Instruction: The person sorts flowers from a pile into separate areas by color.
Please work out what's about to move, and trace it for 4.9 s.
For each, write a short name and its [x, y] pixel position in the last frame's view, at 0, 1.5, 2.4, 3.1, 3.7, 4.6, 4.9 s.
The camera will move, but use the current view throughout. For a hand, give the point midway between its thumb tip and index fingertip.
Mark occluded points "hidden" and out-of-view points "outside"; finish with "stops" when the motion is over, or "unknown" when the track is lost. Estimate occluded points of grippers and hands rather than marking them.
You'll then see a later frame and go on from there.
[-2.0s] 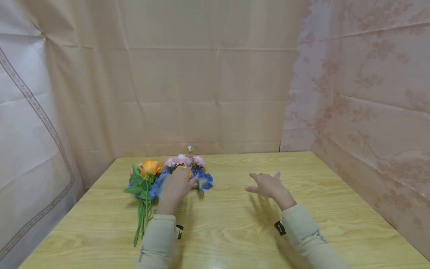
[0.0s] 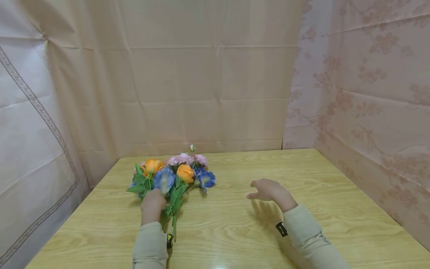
blue iris flower: [164, 182] [203, 156] [208, 158] [217, 156] [268, 140] [295, 146] [299, 151]
left hand: [162, 201] [206, 181] [216, 180] [214, 183] [211, 186] [210, 190] [211, 191]
right hand: [250, 192] [241, 190] [221, 205] [229, 200] [275, 178] [310, 174] [312, 176]

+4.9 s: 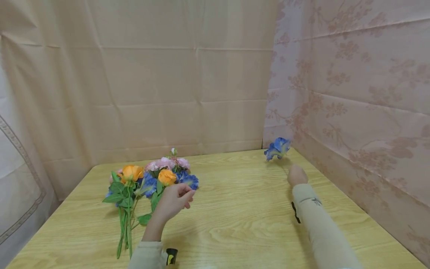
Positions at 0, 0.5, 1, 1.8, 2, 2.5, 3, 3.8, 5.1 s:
orange rose with leafy stem: [159, 191] [159, 191] [159, 191] [159, 191] [159, 191] [159, 191] [159, 191] [161, 195] [163, 179]
left hand: [195, 194] [196, 195] [196, 196] [192, 195] [190, 194] [158, 199] [158, 204] [155, 208] [159, 194]
right hand: [291, 173] [294, 176] [295, 179] [265, 175] [248, 175] [227, 186] [219, 194] [217, 197] [217, 203]

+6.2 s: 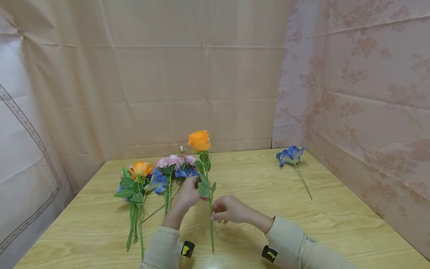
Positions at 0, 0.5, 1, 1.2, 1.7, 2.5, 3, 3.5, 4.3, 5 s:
orange rose with leafy stem: [207, 183] [208, 182] [218, 173] [228, 168] [253, 167] [268, 177] stops
left hand: [211, 185] [213, 185] [213, 191] [214, 195] [214, 200] [214, 202] [215, 204] [214, 205] [215, 204] [188, 191]
right hand: [212, 218] [212, 216] [222, 207] [231, 201] [257, 193] [274, 194] [278, 195] [277, 198] [271, 192] [258, 198]

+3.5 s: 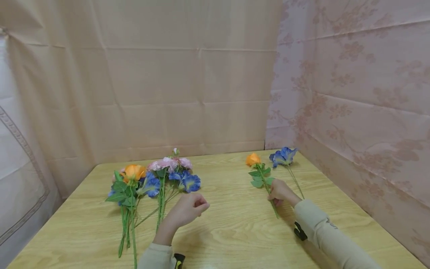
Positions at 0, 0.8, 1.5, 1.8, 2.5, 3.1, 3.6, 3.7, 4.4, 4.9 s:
pink flower spray with bud: [167, 174] [167, 174] [167, 174] [167, 174] [167, 174] [167, 174] [166, 174] [166, 172] [160, 164] [171, 157]
left hand: [209, 207] [209, 206] [182, 193] [169, 194] [164, 204] [163, 209] [162, 210] unknown
right hand: [271, 198] [265, 193] [252, 199] [248, 200] [243, 204] [242, 208] stops

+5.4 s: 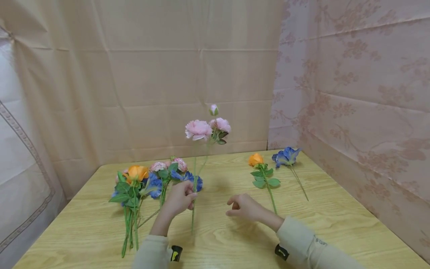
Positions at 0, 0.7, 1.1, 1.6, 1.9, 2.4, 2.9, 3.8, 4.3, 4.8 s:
pink flower spray with bud: [200, 157] [209, 158] [212, 158] [216, 162] [224, 167] [231, 175] [232, 181] stops
left hand: [196, 195] [212, 198] [215, 198] [219, 199] [221, 203] [222, 207] [223, 209] [224, 211] [216, 205] [174, 195]
right hand: [227, 209] [212, 219] [216, 218] [222, 214] [230, 210] [239, 210] [240, 210] [239, 209] [233, 207] [232, 209]

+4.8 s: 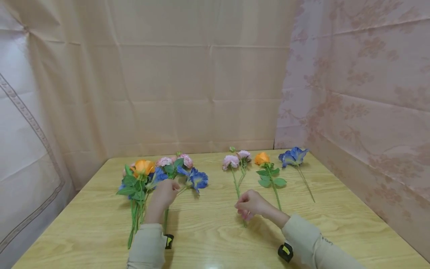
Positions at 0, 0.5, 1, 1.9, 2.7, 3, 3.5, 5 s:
blue iris flower: [197, 179] [197, 179] [199, 182] [203, 186] [191, 155] [187, 145] [176, 144] [175, 138]
left hand: [180, 191] [168, 201] unknown
right hand: [237, 207] [236, 209] [236, 210] [235, 212] [235, 213] stops

